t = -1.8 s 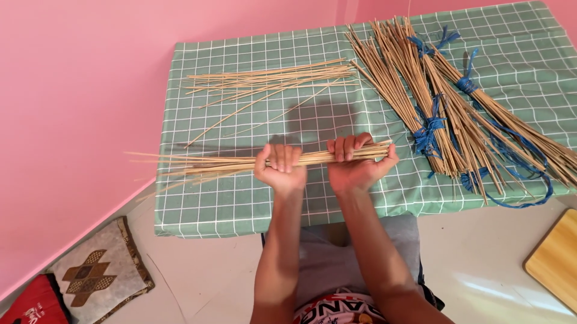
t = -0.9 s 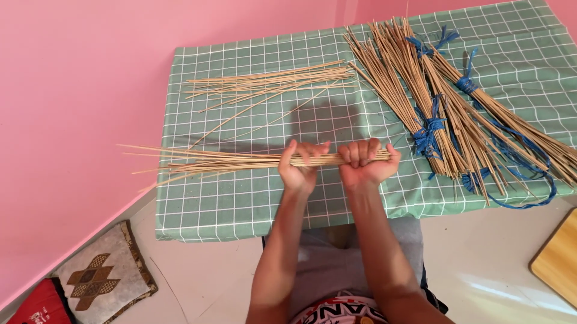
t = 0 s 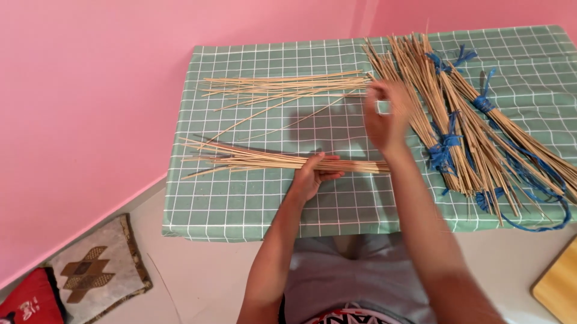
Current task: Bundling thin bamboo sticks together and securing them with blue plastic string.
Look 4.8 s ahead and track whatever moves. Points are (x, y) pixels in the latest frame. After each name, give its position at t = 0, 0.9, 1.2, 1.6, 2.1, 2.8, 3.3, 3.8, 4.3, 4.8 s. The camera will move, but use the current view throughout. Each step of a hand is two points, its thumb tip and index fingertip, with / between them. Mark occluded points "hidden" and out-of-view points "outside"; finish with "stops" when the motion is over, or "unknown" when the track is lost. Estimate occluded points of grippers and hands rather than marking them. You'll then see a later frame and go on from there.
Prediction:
handful of loose bamboo sticks: (285, 86) (285, 92) (294, 99) (304, 107) (292, 159) hidden hidden hidden hidden hidden
left hand: (320, 153)/(337, 157) (316, 154)/(332, 159) (312, 153)/(330, 156) (313, 152)/(331, 155) (316, 153)/(328, 149) (306, 148)/(318, 147) (313, 155)/(323, 151) (320, 160)/(331, 157) (317, 158)/(328, 158) (315, 156)/(328, 155)
right hand: (370, 90)/(371, 86) (321, 97)/(326, 90) (344, 104)/(340, 99) (357, 122)/(352, 118) (345, 153)/(338, 150) (380, 166)/(418, 157) (422, 146)/(385, 134) (431, 158)/(387, 145) (412, 156)/(385, 151) (404, 153)/(383, 151)

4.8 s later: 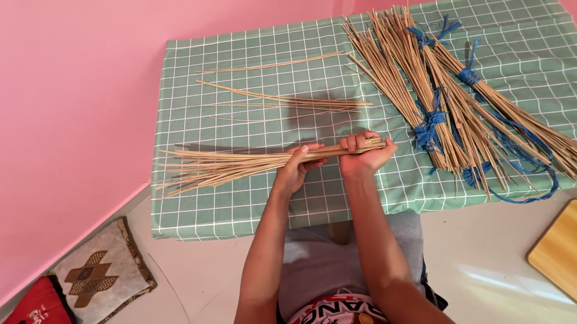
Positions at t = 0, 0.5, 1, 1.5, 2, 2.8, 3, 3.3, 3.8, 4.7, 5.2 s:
small bunch of a few bamboo sticks: (284, 101) (284, 101) (284, 101) (284, 101) (278, 104) (280, 112) (279, 84) (275, 136) hidden hidden hidden
left hand: (304, 147)/(317, 145) (300, 146)/(317, 145) (303, 146)/(316, 145) (299, 143)/(312, 143) (299, 144)/(311, 144) (299, 143)/(312, 145) (298, 141)/(312, 142) (298, 141)/(300, 128) (297, 140)/(309, 138) (297, 145)/(305, 140) (304, 151)/(312, 149)
right hand: (393, 137)/(372, 136) (384, 140)/(370, 141) (384, 139)/(369, 138) (379, 111)/(376, 104) (341, 114)/(332, 104) (344, 114)/(344, 116) (345, 96)/(347, 108) (336, 129)/(344, 138) (334, 140)/(348, 142) (383, 120)/(363, 115) (412, 137)/(368, 134)

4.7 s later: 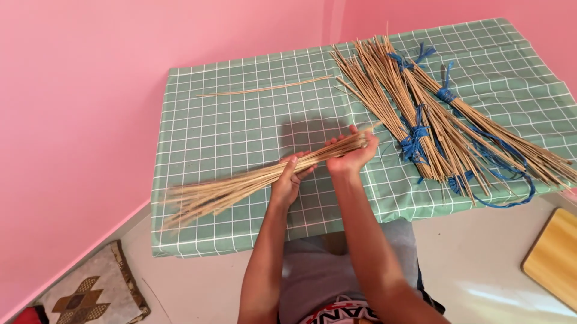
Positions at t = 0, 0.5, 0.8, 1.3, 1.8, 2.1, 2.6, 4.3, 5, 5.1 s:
blue plastic string: (513, 177) (513, 177) (513, 177) (513, 177) (513, 177) (513, 177) (513, 177) hidden (285, 161) (288, 146)
left hand: (293, 157)/(301, 152) (300, 162)/(308, 159) (302, 163)/(310, 161) (299, 161)/(307, 159) (291, 158)/(298, 157) (287, 158)/(292, 158) (287, 163)/(290, 163) (294, 161)/(300, 158) (296, 157)/(302, 157) (291, 153)/(298, 152)
right hand: (374, 131)/(355, 127) (401, 145)/(360, 144) (402, 146)/(363, 145) (383, 146)/(359, 143) (377, 142)/(351, 142) (371, 144)/(357, 139) (517, 127)/(516, 119) outside (221, 217)/(214, 212) (233, 211)/(225, 196)

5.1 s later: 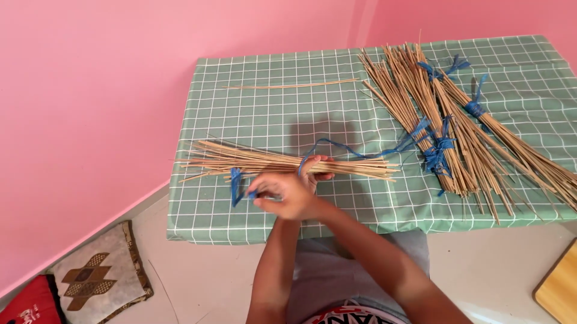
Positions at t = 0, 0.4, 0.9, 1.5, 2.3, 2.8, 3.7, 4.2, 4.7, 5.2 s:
large bundle of thin bamboo sticks: (287, 164) (288, 162) (284, 165) (298, 162) (303, 160) (274, 161) (289, 164) (277, 165) (254, 165) (269, 164)
blue plastic string: (316, 144) (358, 82) (445, 124) (391, 132) (353, 160) (352, 154) (342, 166) (353, 160) (340, 148) (339, 155)
left hand: (314, 151)/(320, 151) (315, 156)/(322, 154) (319, 160)/(323, 158) (303, 152)/(317, 155) (324, 143)/(338, 150) (314, 141)/(319, 137) (305, 154)/(312, 158) (331, 154)/(336, 159) (319, 145)/(325, 149) (310, 152)/(319, 158)
right hand: (256, 202)/(250, 187) (457, 34)/(508, 13) (485, 90)/(530, 82) (391, 136)/(394, 146) (352, 161)/(348, 165) (387, 148)/(389, 146) (373, 134)/(369, 134) (367, 142)/(368, 139) (365, 165)/(354, 163) (363, 187)/(352, 179)

